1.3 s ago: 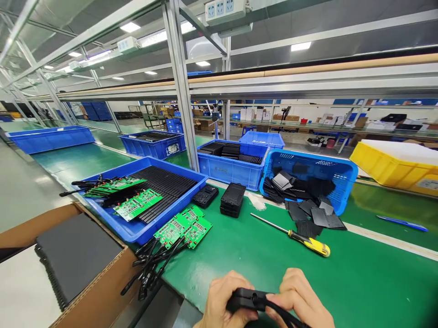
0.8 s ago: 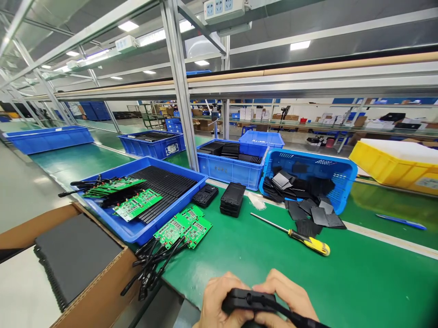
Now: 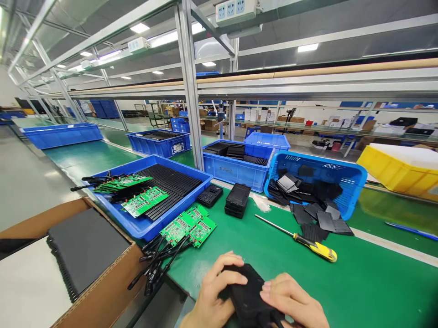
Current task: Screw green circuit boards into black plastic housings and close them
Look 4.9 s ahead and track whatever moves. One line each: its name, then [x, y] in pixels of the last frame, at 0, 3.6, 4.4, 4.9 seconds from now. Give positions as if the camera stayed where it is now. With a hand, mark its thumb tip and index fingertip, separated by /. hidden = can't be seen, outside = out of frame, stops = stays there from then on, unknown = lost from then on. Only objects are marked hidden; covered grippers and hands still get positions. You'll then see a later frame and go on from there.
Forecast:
black plastic housing with cables: [248, 293] outside stops
black plastic housing: hidden [234, 284] [250, 292] [252, 296]
green circuit board with cables: hidden [260, 282] [254, 291] [254, 295]
left hand: [248, 303]/[248, 284] [265, 321]/[271, 305] [246, 308]/[267, 290] outside/[266, 293]
right hand: [270, 317]/[261, 299] [292, 289]/[277, 261] [278, 302]/[278, 315] [280, 313]/[273, 312]

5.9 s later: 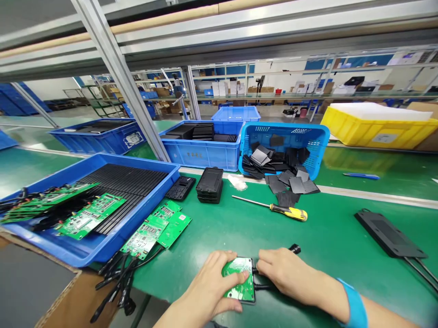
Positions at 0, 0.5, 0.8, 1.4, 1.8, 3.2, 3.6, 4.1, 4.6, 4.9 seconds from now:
black plastic housing: [235, 281] [235, 279] [235, 278] [235, 278] [235, 277] [233, 274] [233, 273] [231, 276] [226, 278] [226, 277]
green circuit board with cables: [237, 279] [238, 278] [238, 277] [238, 277] [238, 276] [238, 272] [237, 272] [234, 274] [226, 277] [226, 275]
left hand: [243, 315]/[246, 276] [245, 314]/[247, 275] [244, 312]/[247, 274] [244, 306]/[246, 273] [245, 304]/[248, 271] [239, 295]/[247, 269] [240, 321]/[249, 271] [251, 325]/[244, 273] [242, 290]/[243, 274] [244, 288]/[243, 278]
right hand: [261, 270]/[262, 277] [264, 284]/[263, 287] [260, 282]/[264, 285] [259, 275]/[257, 278] [261, 266]/[263, 274] [261, 278]/[251, 277] [262, 276]/[251, 278] [255, 274]/[248, 278] [255, 251]/[248, 243] [267, 212]/[266, 206]

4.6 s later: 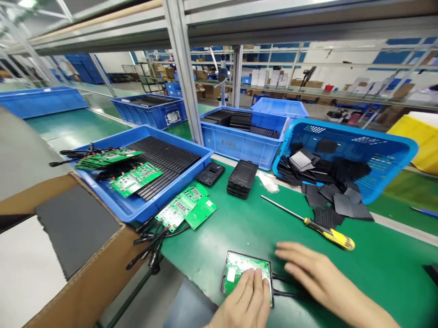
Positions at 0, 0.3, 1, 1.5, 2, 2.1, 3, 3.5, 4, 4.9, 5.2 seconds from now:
black plastic housing: [248, 279] [247, 277] [251, 279] [246, 275] [242, 276] [242, 278] [242, 270] [240, 272] [240, 271] [241, 272] [241, 281]
green circuit board with cables: [248, 277] [247, 275] [254, 279] [247, 273] [243, 276] [243, 278] [243, 268] [241, 270] [241, 269] [239, 266] [242, 280]
yellow-handled screwdriver: [318, 229] [319, 227] [319, 232] [319, 232] [319, 232] [319, 232] [319, 232] [314, 233] [278, 259] [289, 286] [270, 309]
left hand: [265, 299]/[267, 282] [266, 296]/[266, 286] [259, 311]/[264, 286] [262, 299]/[264, 283] [233, 311]/[239, 242] [233, 306]/[238, 244] [256, 298]/[263, 284] [257, 306]/[261, 287] [259, 301]/[260, 290] [257, 316]/[267, 284] outside/[260, 249]
right hand: [286, 265]/[277, 252] [302, 225]/[300, 217] [266, 303]/[265, 267] [263, 302]/[261, 281] [264, 301]/[262, 274] [263, 302]/[262, 274] [286, 248]/[281, 239] [309, 228]/[315, 232] [257, 247]/[261, 252] [273, 268]/[272, 270] [260, 300]/[262, 311]

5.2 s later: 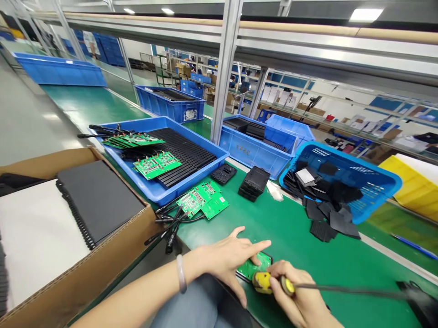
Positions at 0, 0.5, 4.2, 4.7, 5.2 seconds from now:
black plastic housing: [253, 267] [254, 268] [281, 277] [297, 286] [294, 289]
yellow-handled screwdriver: [285, 285] [309, 240] [324, 247] stops
left hand: [249, 311]/[273, 242] [261, 304]/[275, 259] [290, 298]/[280, 282] unknown
right hand: [275, 279]/[277, 288] [301, 239]/[298, 233] unknown

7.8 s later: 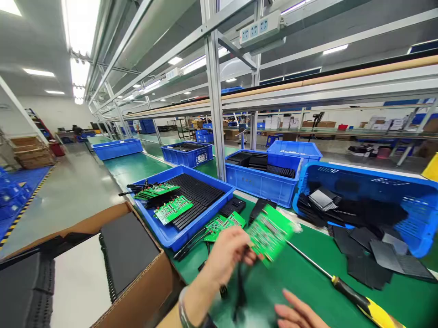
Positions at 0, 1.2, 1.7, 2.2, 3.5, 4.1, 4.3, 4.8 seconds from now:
green circuit board with cables: [270, 232] hidden hidden outside [279, 327] outside stops
black plastic housing: hidden hidden hidden outside outside outside [277, 325] outside

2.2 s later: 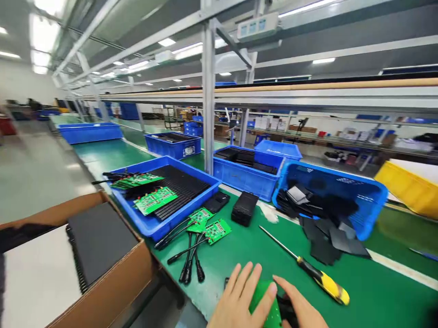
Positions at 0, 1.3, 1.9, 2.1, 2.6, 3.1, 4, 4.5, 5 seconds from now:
yellow-handled screwdriver: [312, 272] [312, 272] [312, 272] [312, 272] [312, 272] [312, 272] [272, 277] [238, 265] [260, 286]
green circuit board with cables: [266, 305] [252, 302] [252, 304] [253, 302] [253, 303] [249, 302] [241, 297] [236, 297] [238, 292]
black plastic housing: [257, 308] [253, 306] [252, 306] [249, 301] [251, 304] [248, 303] [240, 299] [235, 300] [237, 297]
left hand: [264, 307]/[271, 288] outside/[263, 299] outside/[264, 301] [252, 326]/[264, 308] outside/[266, 313] outside/[262, 313] [260, 326]/[261, 316] [260, 325]/[261, 321] outside/[264, 305]

